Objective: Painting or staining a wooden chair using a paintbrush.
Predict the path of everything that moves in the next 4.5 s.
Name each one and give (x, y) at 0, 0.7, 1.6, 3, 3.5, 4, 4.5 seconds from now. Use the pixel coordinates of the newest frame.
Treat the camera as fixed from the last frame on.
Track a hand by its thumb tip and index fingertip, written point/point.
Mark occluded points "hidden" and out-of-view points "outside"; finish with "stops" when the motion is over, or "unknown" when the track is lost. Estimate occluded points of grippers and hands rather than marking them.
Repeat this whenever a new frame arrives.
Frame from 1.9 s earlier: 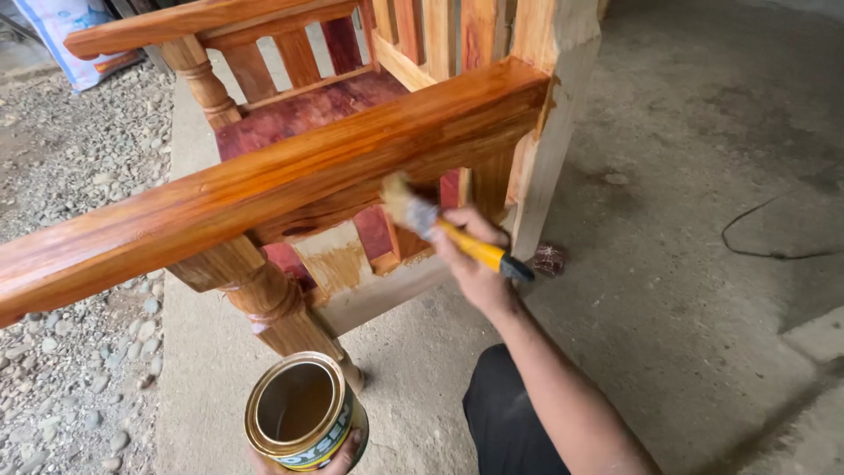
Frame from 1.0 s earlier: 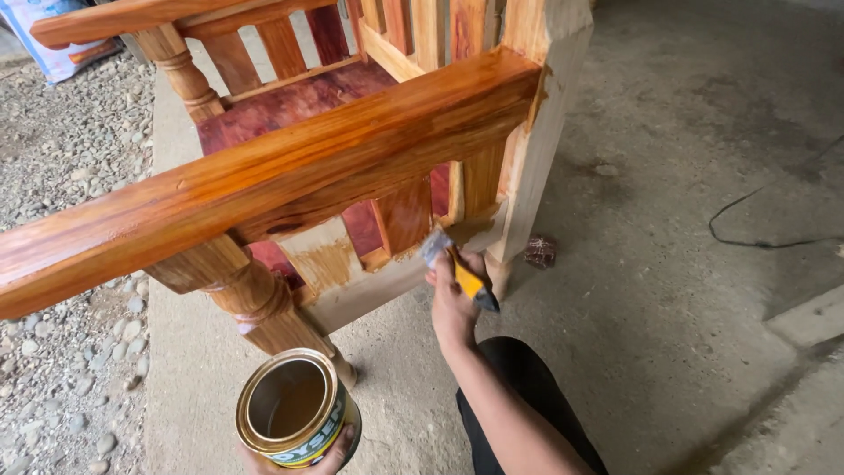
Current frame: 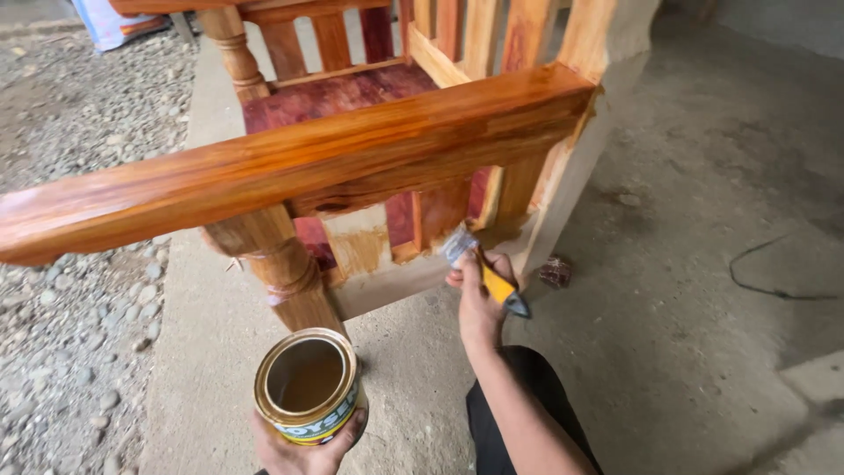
yellow-handled paintbrush: (483, 269) (429, 297) (374, 320) (335, 266) (331, 280) (314, 294) (330, 259)
open green and yellow varnish can: (311, 389) (298, 387) (294, 382) (260, 392) (260, 393) (255, 390) (252, 393)
left hand: (357, 416)/(282, 375) (349, 412)/(270, 381) (342, 414)/(267, 376) (305, 410)/(212, 396) (305, 411)/(219, 396) stops
right hand: (470, 254)/(471, 260) (414, 292)/(414, 292) (362, 306)/(358, 295) (327, 263)/(338, 253) (330, 265)/(337, 259) (348, 267)/(333, 261) (320, 240)/(324, 247)

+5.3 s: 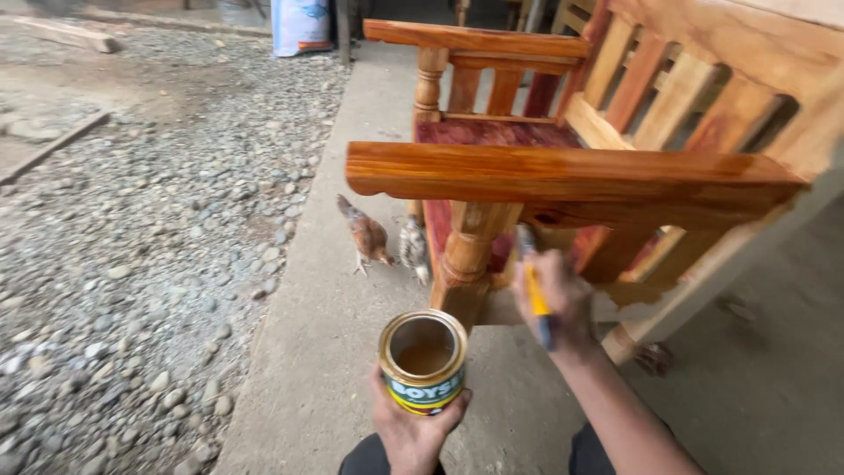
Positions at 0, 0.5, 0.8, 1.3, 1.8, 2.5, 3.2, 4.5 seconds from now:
yellow-handled paintbrush: (534, 285) (539, 290) (592, 301) (530, 340) (547, 301) (606, 280) (597, 300) (540, 352)
open green and yellow varnish can: (423, 363) (432, 360) (433, 363) (431, 366) (423, 365) (423, 366) (423, 380) (416, 371)
right hand: (513, 264)/(523, 271) (526, 265)/(543, 264) (575, 287)/(593, 279) (520, 334)/(525, 323) (534, 290)/(547, 276) (585, 263)/(598, 258) (577, 296)/(576, 298) (534, 345)/(539, 339)

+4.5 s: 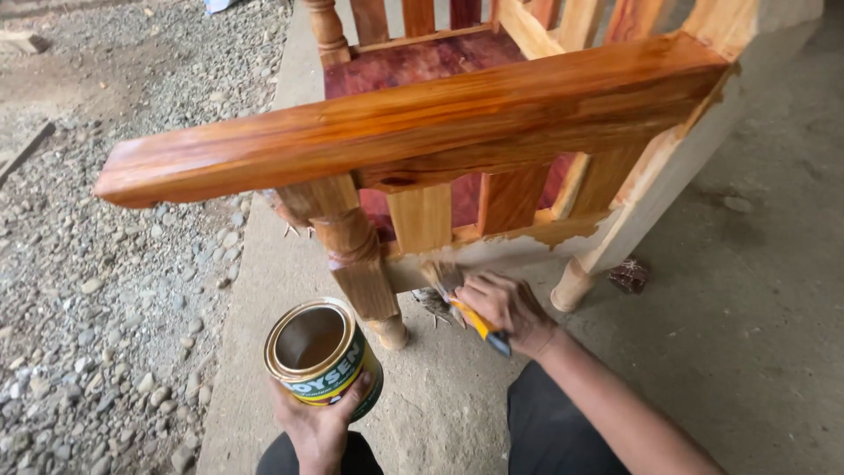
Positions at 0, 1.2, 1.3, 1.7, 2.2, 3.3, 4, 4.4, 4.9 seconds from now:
yellow-handled paintbrush: (464, 309) (434, 309) (454, 301) (421, 339) (447, 314) (432, 336) (431, 335) (523, 312) (448, 326)
open green and yellow varnish can: (323, 359) (306, 365) (303, 363) (270, 355) (269, 354) (245, 359) (253, 356) (255, 359) (259, 361)
left hand: (364, 378)/(297, 348) (352, 381)/(280, 355) (349, 383)/(278, 353) (318, 378)/(242, 346) (315, 372)/(257, 340) (290, 369)/(210, 344) (298, 370)/(237, 343) (302, 378)/(237, 346) (307, 381)/(242, 346)
right hand: (458, 302)/(461, 295) (417, 301)/(427, 297) (439, 293)/(444, 295) (417, 315)/(424, 319) (431, 311)/(434, 309) (418, 327)/(427, 322) (421, 325)/(426, 323) (511, 304)/(522, 303) (428, 322)/(432, 326)

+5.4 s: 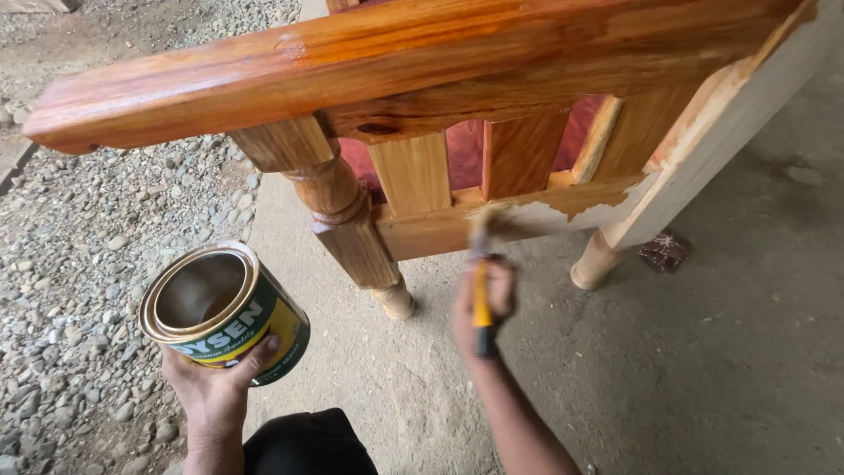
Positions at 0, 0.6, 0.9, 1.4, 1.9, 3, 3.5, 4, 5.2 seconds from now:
yellow-handled paintbrush: (481, 280) (484, 283) (446, 275) (450, 271) (448, 268) (446, 265) (450, 255) (455, 260) (450, 269)
open green and yellow varnish can: (224, 315) (225, 318) (226, 315) (220, 312) (218, 313) (201, 322) (194, 334) (198, 326) (182, 332)
left hand: (272, 338)/(207, 299) (274, 338)/(224, 304) (273, 336)/(216, 307) (266, 333)/(207, 306) (264, 335)/(208, 306) (243, 333)/(191, 306) (232, 339)/(189, 319) (234, 338)/(189, 319) (224, 344)/(184, 317)
right hand: (471, 267)/(483, 267) (474, 274)/(474, 280) (433, 266)/(438, 276) (438, 261)/(439, 270) (427, 261)/(434, 263) (429, 260)/(431, 271) (435, 245)/(435, 249) (441, 248)/(442, 254) (440, 258)/(438, 267)

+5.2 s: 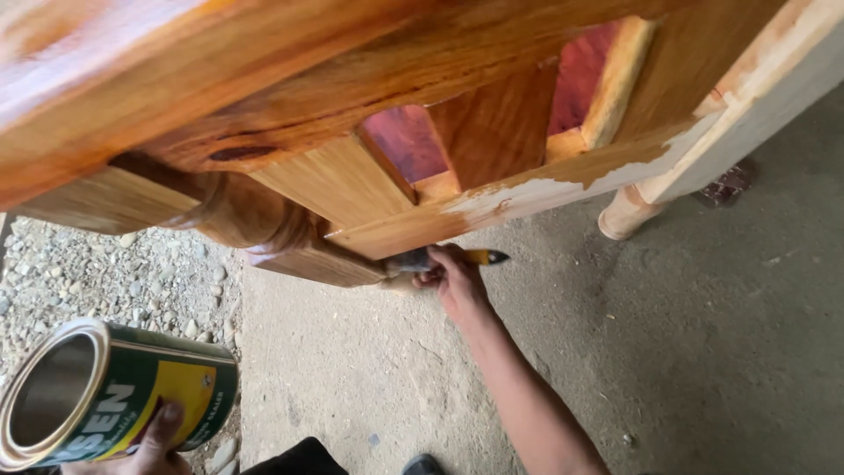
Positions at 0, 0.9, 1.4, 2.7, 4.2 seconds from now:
yellow-handled paintbrush: (446, 259) (389, 319) (393, 307) (386, 310) (414, 274)
open green and yellow varnish can: (119, 396) (51, 416) (35, 428) (75, 400) (103, 393)
left hand: (174, 401)/(123, 374) (134, 424)/(67, 395) (105, 440)/(37, 400) (155, 418)/(84, 375) (185, 415)/(125, 373)
right hand: (432, 247)/(431, 257) (381, 312)/(382, 309) (384, 297)/(385, 296) (376, 295)/(378, 296) (388, 261)/(390, 256)

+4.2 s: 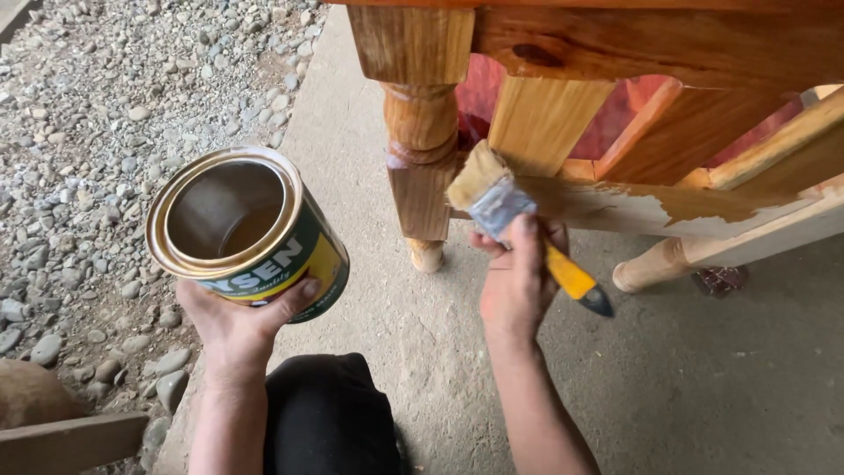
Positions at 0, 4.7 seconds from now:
yellow-handled paintbrush: (530, 235) outside
right hand: (515, 215)/(509, 214) outside

